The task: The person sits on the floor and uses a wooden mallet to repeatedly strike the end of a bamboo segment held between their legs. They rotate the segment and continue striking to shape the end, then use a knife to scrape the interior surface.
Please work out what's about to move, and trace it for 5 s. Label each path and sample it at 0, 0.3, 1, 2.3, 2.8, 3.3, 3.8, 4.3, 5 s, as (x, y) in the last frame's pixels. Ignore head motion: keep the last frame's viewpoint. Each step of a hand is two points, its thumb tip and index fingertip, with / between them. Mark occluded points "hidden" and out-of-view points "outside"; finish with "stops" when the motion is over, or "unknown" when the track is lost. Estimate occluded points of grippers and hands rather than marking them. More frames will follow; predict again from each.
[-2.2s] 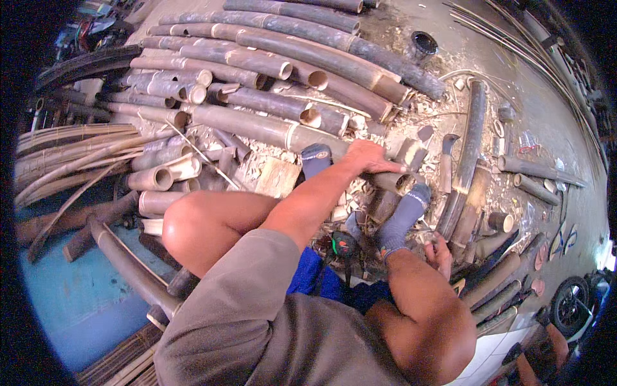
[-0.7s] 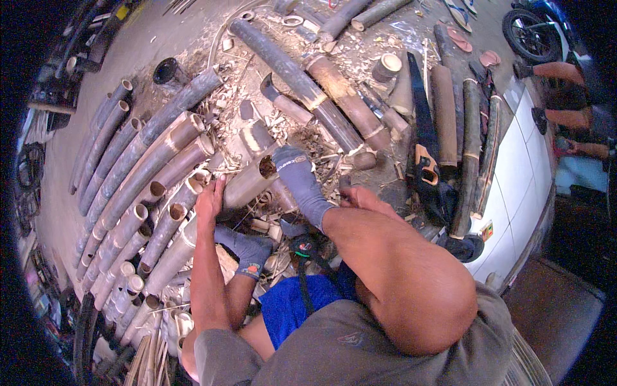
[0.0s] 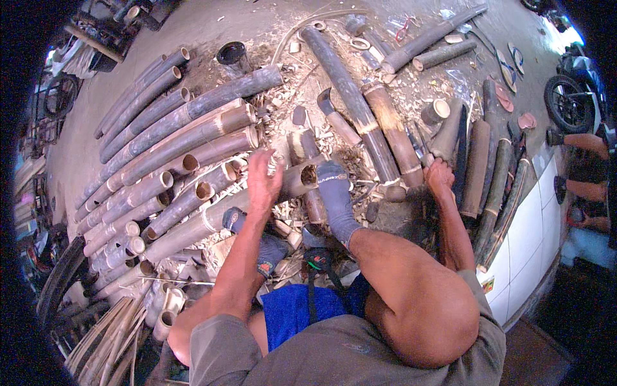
thick bamboo mallet with frayed middle: (392, 132) (394, 133) (394, 129) (407, 100) (374, 85) (362, 66) (291, 164) (261, 203) (383, 101)
chisel with round wooden handle: (424, 151) (362, 132) (193, 47) (294, 137) (287, 143) (293, 149) hidden hidden (306, 137)
left hand: (281, 163)/(271, 151) (365, 177)/(382, 147) (210, 35)/(196, 40) (310, 131)/(304, 129) (303, 136)/(296, 133) (311, 146)/(299, 138) (316, 171)/(303, 158) (319, 187)/(310, 174) (322, 138)/(315, 131)
right hand: (428, 168)/(438, 167) (415, 162)/(416, 162) (409, 168)/(421, 154) (391, 176)/(407, 130) (359, 147)/(382, 92) (317, 135)/(312, 65) (362, 208)/(332, 153) (337, 233)/(306, 176) (370, 171)/(393, 116)

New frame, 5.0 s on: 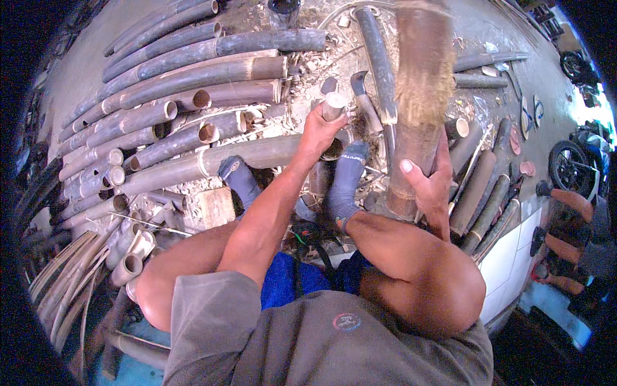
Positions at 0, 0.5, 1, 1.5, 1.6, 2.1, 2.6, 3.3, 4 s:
thick bamboo mallet with frayed middle: (422, 101) (428, 112) (405, 109) (425, 80) (346, 97) (345, 86) (341, 165) (439, 143) (408, 117)
chisel with round wooden handle: (332, 109) (328, 109) (326, 114) (329, 111) (334, 120) (334, 136) (323, 121) (309, 102) (338, 107)
left hand: (348, 115)/(341, 106) (349, 113)/(337, 101) (348, 118)/(338, 110) (351, 114)/(340, 106) (356, 117)/(346, 107) (352, 142)/(345, 128) (347, 165)/(341, 148) (326, 103)/(324, 106) (359, 112)/(348, 108)
right hand: (401, 161)/(432, 118) (409, 172)/(435, 133) (396, 174)/(424, 127) (405, 139)/(444, 82) (394, 149)/(403, 93) (387, 171)/(407, 99) (381, 216)/(384, 161) (421, 198)/(452, 168) (393, 166)/(421, 132)

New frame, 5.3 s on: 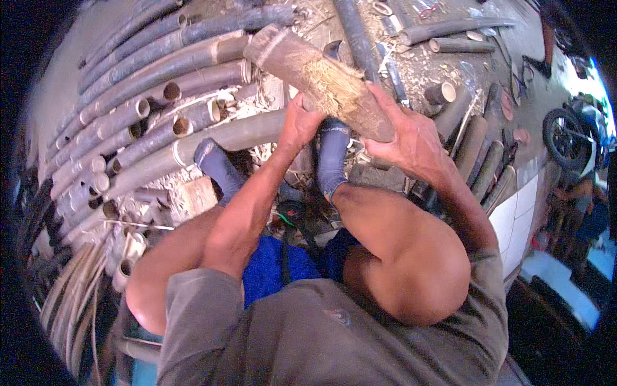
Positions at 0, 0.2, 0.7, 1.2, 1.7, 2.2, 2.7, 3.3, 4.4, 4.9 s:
thick bamboo mallet with frayed middle: (326, 82) (402, 72) (420, 93) (383, 83) (407, 39) (297, 80) (308, 94) (406, 81) (354, 111) (469, 131)
chisel with round wooden handle: (310, 102) (322, 107) (308, 72) (285, 81) (287, 85) (289, 101) (301, 125) (288, 95) (318, 116) (347, 123)
left hand: (334, 106)/(327, 95) (338, 119)/(331, 105) (326, 77)/(301, 65) (307, 82)/(300, 77) (309, 84)/(300, 77) (317, 99)/(306, 86) (321, 127)/(309, 103) (314, 97)/(305, 89) (342, 132)/(335, 120) (353, 130)/(342, 112)
right hand: (378, 129)/(403, 64) (371, 157)/(393, 89) (406, 164)/(442, 118) (383, 153)/(411, 102) (374, 112)/(405, 43) (353, 141)/(355, 77) (352, 173)/(356, 107) (392, 160)/(429, 110) (368, 181)/(390, 135) (385, 178)/(407, 142)

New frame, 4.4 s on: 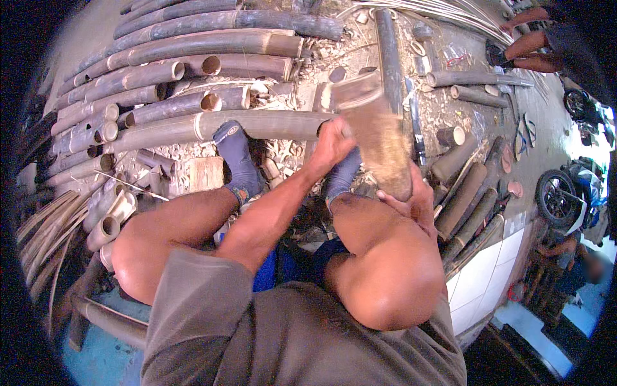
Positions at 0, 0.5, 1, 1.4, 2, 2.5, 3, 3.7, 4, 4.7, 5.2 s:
thick bamboo mallet with frayed middle: (378, 135) (473, 171) (409, 148) (396, 175) (381, 163) (378, 163) (384, 165) (472, 238) (524, 274) (445, 186) (398, 148)
chisel with round wooden handle: (343, 132) (368, 145) (324, 103) (310, 129) (297, 107) (293, 106) (332, 124) (355, 162) (329, 122) (257, 12) outside
left hand: (361, 153)/(357, 140) (371, 152)/(367, 134) (342, 108)/(332, 100) (299, 133)/(311, 110) (298, 131)/(300, 109) (304, 122)/(297, 102) (326, 135)/(324, 115) (350, 177)/(347, 154) (333, 143)/(315, 123) (273, 8)/(264, 11) outside
right hand: (378, 199)/(404, 164) (392, 200)/(417, 173) (390, 203)/(408, 183) (367, 251)/(377, 222) (371, 253)/(376, 222) (375, 262)/(380, 229) (376, 238)/(388, 210) (449, 250)/(467, 250) (503, 285)/(498, 261) (437, 217)/(418, 207) (385, 191)/(390, 176)

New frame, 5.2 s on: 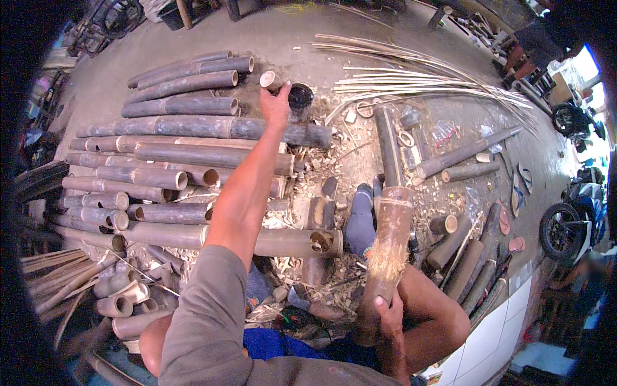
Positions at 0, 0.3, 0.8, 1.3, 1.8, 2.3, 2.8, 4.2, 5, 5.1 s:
thick bamboo mallet with frayed middle: (386, 259) (401, 263) (414, 297) (388, 300) (387, 287) (357, 260) (388, 205) (381, 246) (393, 286) (388, 287)
chisel with round wooden handle: (273, 84) (285, 90) (362, 276) (347, 270) (342, 267) (336, 253) (333, 210) (275, 87) (348, 269) (348, 267)
left hand: (287, 84)/(274, 79) (312, 105)/(300, 93) (365, 281)/(367, 263) (348, 278)/(353, 263) (348, 273)/(349, 257) (354, 256)/(356, 238) (348, 223)/(349, 209) (295, 89)/(283, 81) (348, 272)/(352, 255) (346, 270)/(350, 254)
right hand: (374, 299)/(381, 280) (380, 306)/(391, 283) (374, 340)/(397, 311) (355, 346)/(381, 317) (341, 329)/(375, 304) (351, 308)/(386, 278) (358, 268)/(391, 227) (366, 298)/(390, 269) (366, 330)/(390, 301) (363, 331)/(387, 303)

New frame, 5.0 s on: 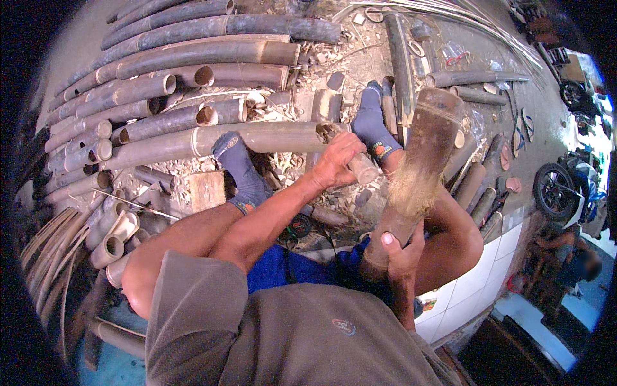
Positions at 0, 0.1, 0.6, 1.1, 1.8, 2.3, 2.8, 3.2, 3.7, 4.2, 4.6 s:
thick bamboo mallet with frayed middle: (415, 183) (409, 185) (411, 181) (409, 181) (364, 156) (452, 127) (375, 92) (404, 48) (435, 141) (427, 148) (410, 146)
chisel with round wooden handle: (360, 166) (359, 165) (358, 161) (357, 163) (339, 151) (343, 130) (336, 97) (332, 87) (380, 143) (375, 140) (370, 135)
left hand: (358, 171)/(364, 150) (356, 169)/(363, 149) (354, 165)/(360, 147) (352, 166)/(359, 148) (358, 156)/(353, 138) (354, 137)/(352, 124) (352, 111)/(349, 98) (348, 101)/(342, 93) (375, 151)/(371, 126) (382, 147)/(372, 132) (377, 148)/(367, 129)
right hand: (383, 235)/(404, 205) (379, 236)/(401, 207) (378, 235)/(405, 200) (375, 237)/(404, 202) (359, 219)/(393, 183) (388, 186)/(432, 152) (380, 149)/(415, 100) (377, 122)/(406, 77) (412, 186)/(441, 151) (406, 200)/(434, 168) (392, 202)/(415, 170)

